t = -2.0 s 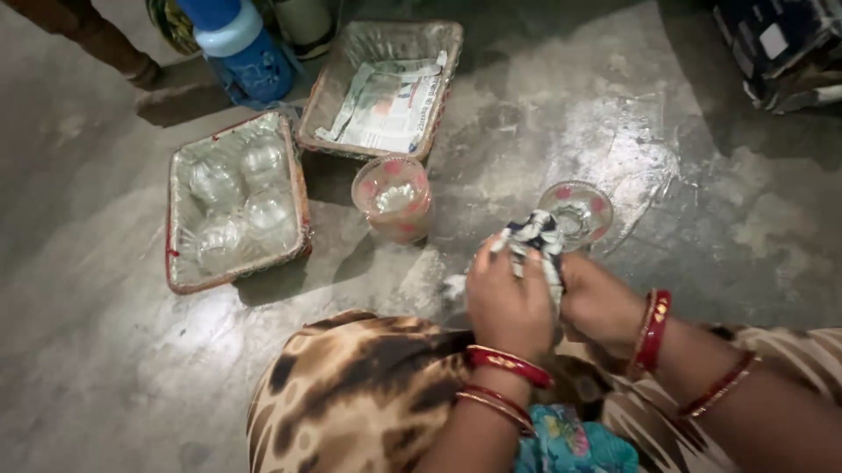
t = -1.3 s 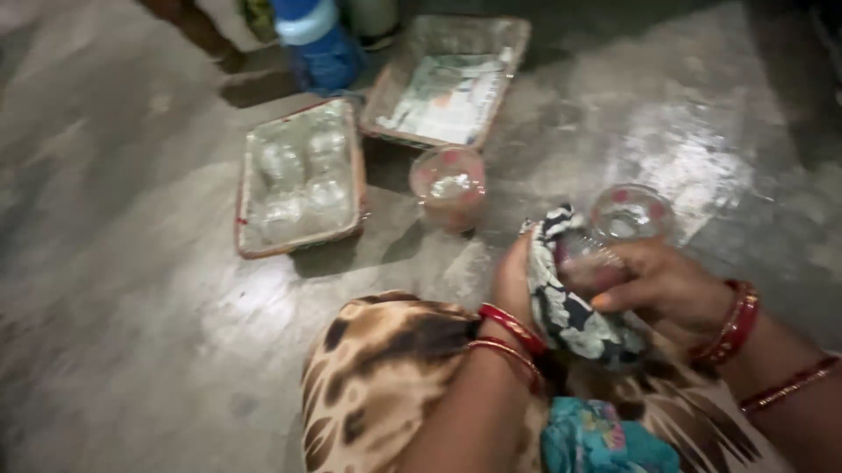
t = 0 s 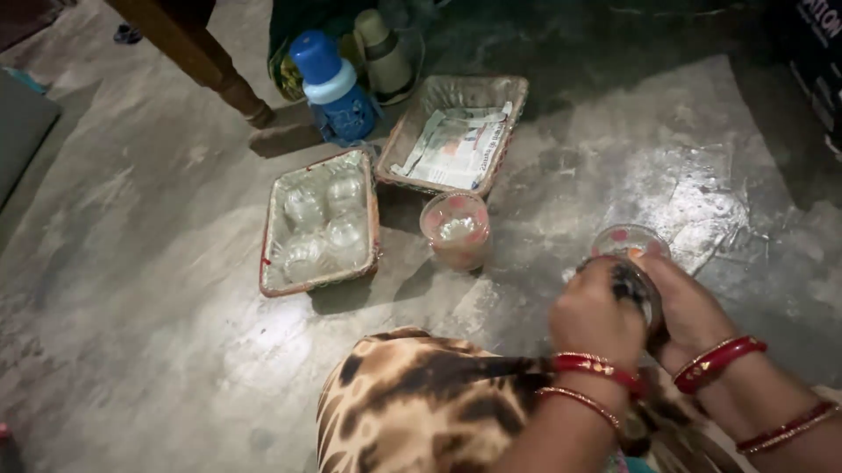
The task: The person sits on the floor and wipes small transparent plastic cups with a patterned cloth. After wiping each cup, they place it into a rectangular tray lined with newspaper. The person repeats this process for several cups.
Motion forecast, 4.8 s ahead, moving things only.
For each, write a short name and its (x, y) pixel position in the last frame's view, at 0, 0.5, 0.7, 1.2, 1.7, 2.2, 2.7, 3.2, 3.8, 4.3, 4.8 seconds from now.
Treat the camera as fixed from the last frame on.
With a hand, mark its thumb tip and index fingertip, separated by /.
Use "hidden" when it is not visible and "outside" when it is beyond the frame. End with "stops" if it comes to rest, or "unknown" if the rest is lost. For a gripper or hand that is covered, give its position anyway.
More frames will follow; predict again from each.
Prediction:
black and white floral cloth: (626, 286) (619, 265) (619, 281) (662, 263) (654, 263) (645, 263) (634, 263) (535, 287) (593, 350) (575, 306) (591, 319)
clear cup with pink dots: (624, 297) (636, 274) (626, 304) (640, 262) (672, 237) (635, 255) (631, 265) (591, 287) (571, 304) (523, 262) (519, 258)
left hand: (619, 281)/(612, 268) (682, 365)/(675, 281) (575, 310)/(618, 307) (662, 294)/(654, 238) (648, 195)/(656, 223) (694, 288)/(661, 261) (652, 265)/(614, 241) (533, 286)/(547, 290) (566, 317)/(537, 305) (531, 285)/(523, 276) (520, 287)/(524, 275)
right hand: (634, 245)/(614, 254) (657, 231)/(620, 243) (636, 239)/(595, 266) (680, 214)/(638, 223) (663, 254)/(672, 213) (689, 219)/(645, 230) (658, 244)/(634, 245) (626, 259)/(608, 267) (571, 299)/(562, 286) (580, 321)/(581, 306) (644, 282)/(647, 244)

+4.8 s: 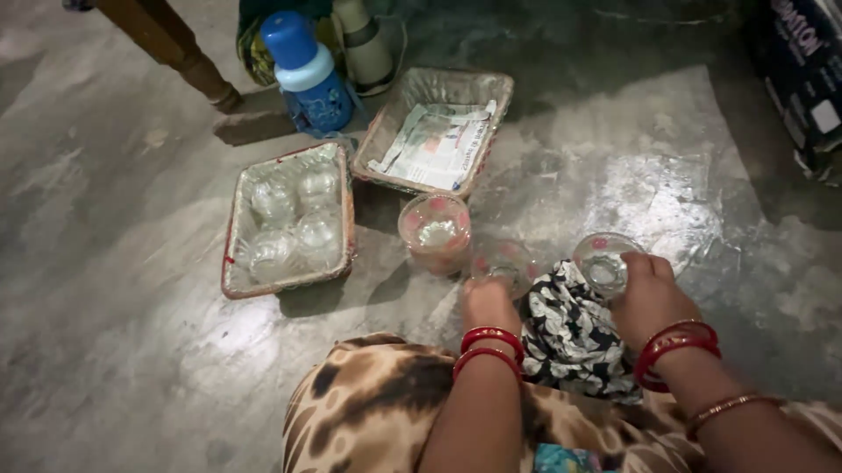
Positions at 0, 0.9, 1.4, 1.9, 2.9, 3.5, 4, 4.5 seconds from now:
black and white floral cloth: (572, 335) (610, 327) (601, 319) (624, 309) (674, 241) (661, 222) (713, 231) (715, 240)
clear cup with pink dots: (608, 263) (634, 302) (640, 313) (701, 272) hidden hidden (743, 246) (730, 236)
left hand: (501, 300)/(506, 287) (591, 342)/(578, 279) (605, 243)/(606, 241) (580, 291)/(558, 240) (688, 235)/(670, 227) (713, 259)/(694, 222) (752, 292)/(743, 233) (707, 232)/(683, 190)
right hand: (626, 299)/(630, 261) (660, 295)/(642, 285) (634, 320)/(615, 297) (699, 269)/(680, 259) (670, 300)/(652, 282) (650, 310)/(630, 304) (697, 290)/(687, 249) (698, 282)/(675, 247)

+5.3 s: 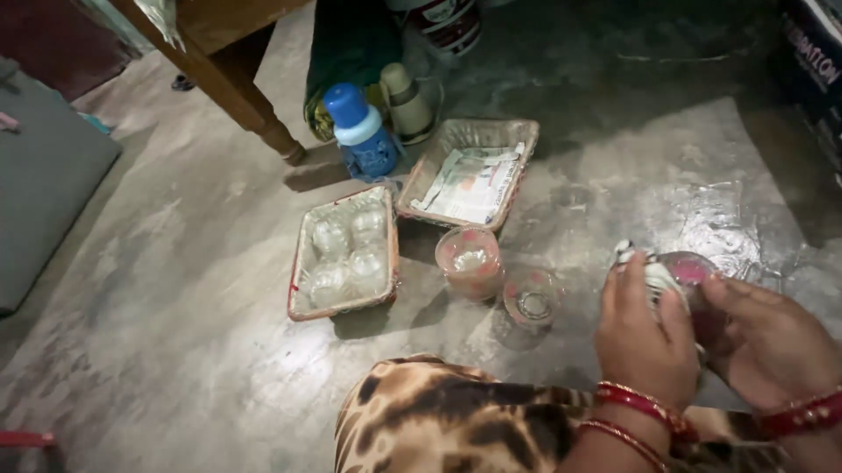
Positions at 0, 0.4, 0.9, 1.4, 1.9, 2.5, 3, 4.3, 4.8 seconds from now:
black and white floral cloth: (651, 276) (676, 343) (663, 348) (609, 273) (608, 250) (586, 250) (618, 327) (654, 260) (696, 360)
clear cup with pink dots: (687, 289) (657, 261) (651, 255) (634, 280) (644, 272) (629, 261) (649, 270) hidden (657, 272)
left hand: (666, 286)/(631, 247) (615, 251)/(620, 252) (618, 244)/(620, 234) (621, 272)/(609, 242) (642, 281)/(630, 242) (637, 273)/(611, 230) (619, 274)/(598, 235) (683, 283)/(647, 239) (593, 271)/(612, 270)
right hand: (710, 274)/(680, 278) (677, 295)/(651, 284) (674, 274)/(647, 283) (659, 272)/(630, 276) (659, 250)/(629, 256) (642, 249)/(620, 257) (684, 246)/(641, 252) (683, 255)/(654, 257) (703, 252)/(674, 257)

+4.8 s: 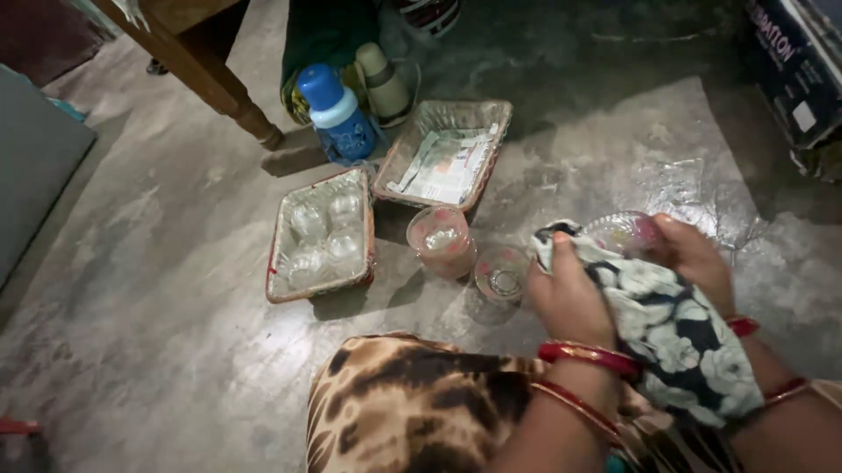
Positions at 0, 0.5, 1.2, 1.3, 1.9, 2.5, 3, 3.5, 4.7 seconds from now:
black and white floral cloth: (658, 322) (567, 266) (635, 279) (650, 303) (628, 329) (551, 344) stops
clear cup with pink dots: (624, 239) (614, 226) (614, 238) (614, 240) (613, 249) (568, 249) (503, 240) (483, 244) (499, 213)
rectangular tray lined with newspaper: (445, 155) (445, 155) (445, 155) (445, 155) (445, 155) (445, 155) (445, 155) (445, 155) (471, 151)
left hand: (556, 235)/(576, 235) (490, 207)/(445, 223) (618, 254)/(604, 249) (630, 257)/(617, 252) (600, 270)/(596, 259) (502, 286)/(496, 285) (464, 289)/(455, 287) (495, 279)/(471, 275) (463, 199)/(438, 155)
right hand: (666, 218)/(640, 224) (639, 206)/(618, 212) (639, 224)/(614, 217) (649, 217)/(614, 215) (604, 250)/(596, 234) (592, 235)/(587, 238) (547, 243)/(542, 241) (527, 253)/(523, 239) (512, 211)/(510, 206)

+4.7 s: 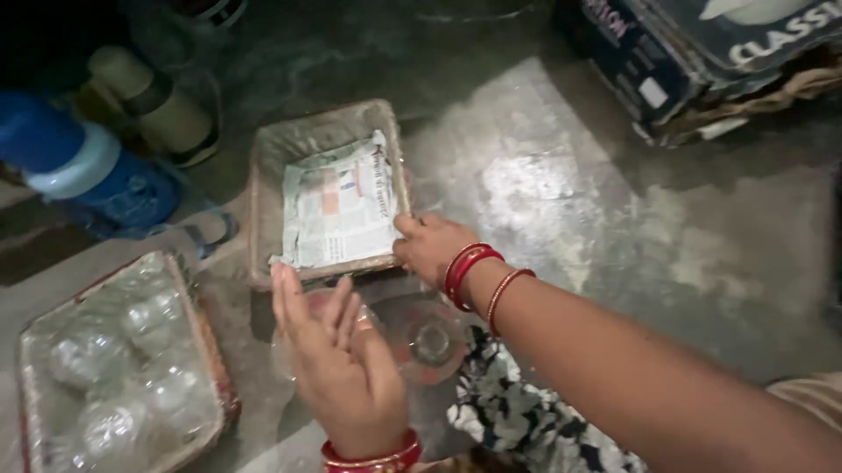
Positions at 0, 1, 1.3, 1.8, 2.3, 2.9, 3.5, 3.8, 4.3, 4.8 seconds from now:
clear cup with pink dots: (428, 346) (428, 346) (428, 346) (428, 346) (428, 346) (428, 346) (428, 346) (440, 355) (424, 357) (515, 292)
clear cup with pink dots: (426, 338) (462, 367) (452, 356) (454, 380) (637, 319) (632, 251) (633, 259) (635, 267) (638, 282) (643, 266)
rectangular tray lined with newspaper: (330, 197) (576, 263) (613, 290) (620, 292) stops
left hand: (357, 328)/(289, 269) (501, 403)/(497, 372) (462, 410)/(458, 383) (459, 418)/(458, 404) (629, 368)/(626, 344) (622, 313)/(603, 271) (571, 340)/(575, 299) (468, 417)/(449, 376) (456, 419)/(459, 405) (524, 350)/(526, 340)
right hand: (415, 269)/(409, 260) (579, 420)/(587, 405) (555, 454)/(568, 426) (551, 451)/(560, 413) (623, 305)/(593, 257) (625, 280)/(618, 216) (610, 280)/(625, 206) (585, 293)/(585, 216) (543, 373)/(528, 339) (643, 297)/(612, 250)

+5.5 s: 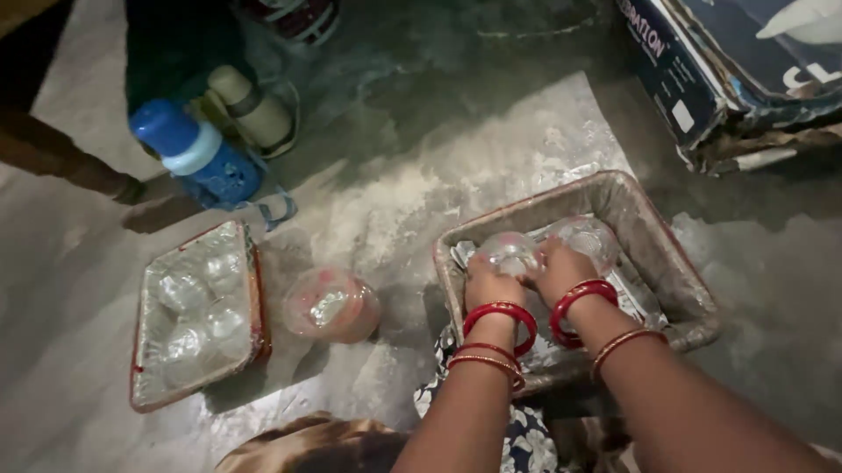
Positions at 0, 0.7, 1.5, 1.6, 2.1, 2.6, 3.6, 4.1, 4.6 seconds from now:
clear cup with pink dots: (508, 258) (500, 271) (496, 287) stops
clear cup with pink dots: (325, 304) (325, 304) (313, 310) (310, 312) (512, 261) (610, 303) (596, 316) (588, 326) hidden
clear cup with pink dots: hidden hidden hidden hidden (330, 310) (330, 310) (330, 310) (323, 308) (370, 279)
left hand: (507, 273)/(482, 253) (509, 285)/(488, 262) (329, 335)/(334, 319) (321, 335)/(328, 320) (490, 281)/(497, 269) (582, 308)/(571, 314) (442, 330)/(444, 305) (342, 333)/(347, 315) (375, 312)/(378, 298)
right hand: (523, 279)/(539, 257) (517, 282)/(547, 247) (422, 359)/(401, 307) (424, 357)/(402, 303) (566, 274)/(563, 228) (610, 293)/(646, 297) (492, 319)/(498, 272) (448, 348)/(438, 298) (492, 291)/(488, 244)

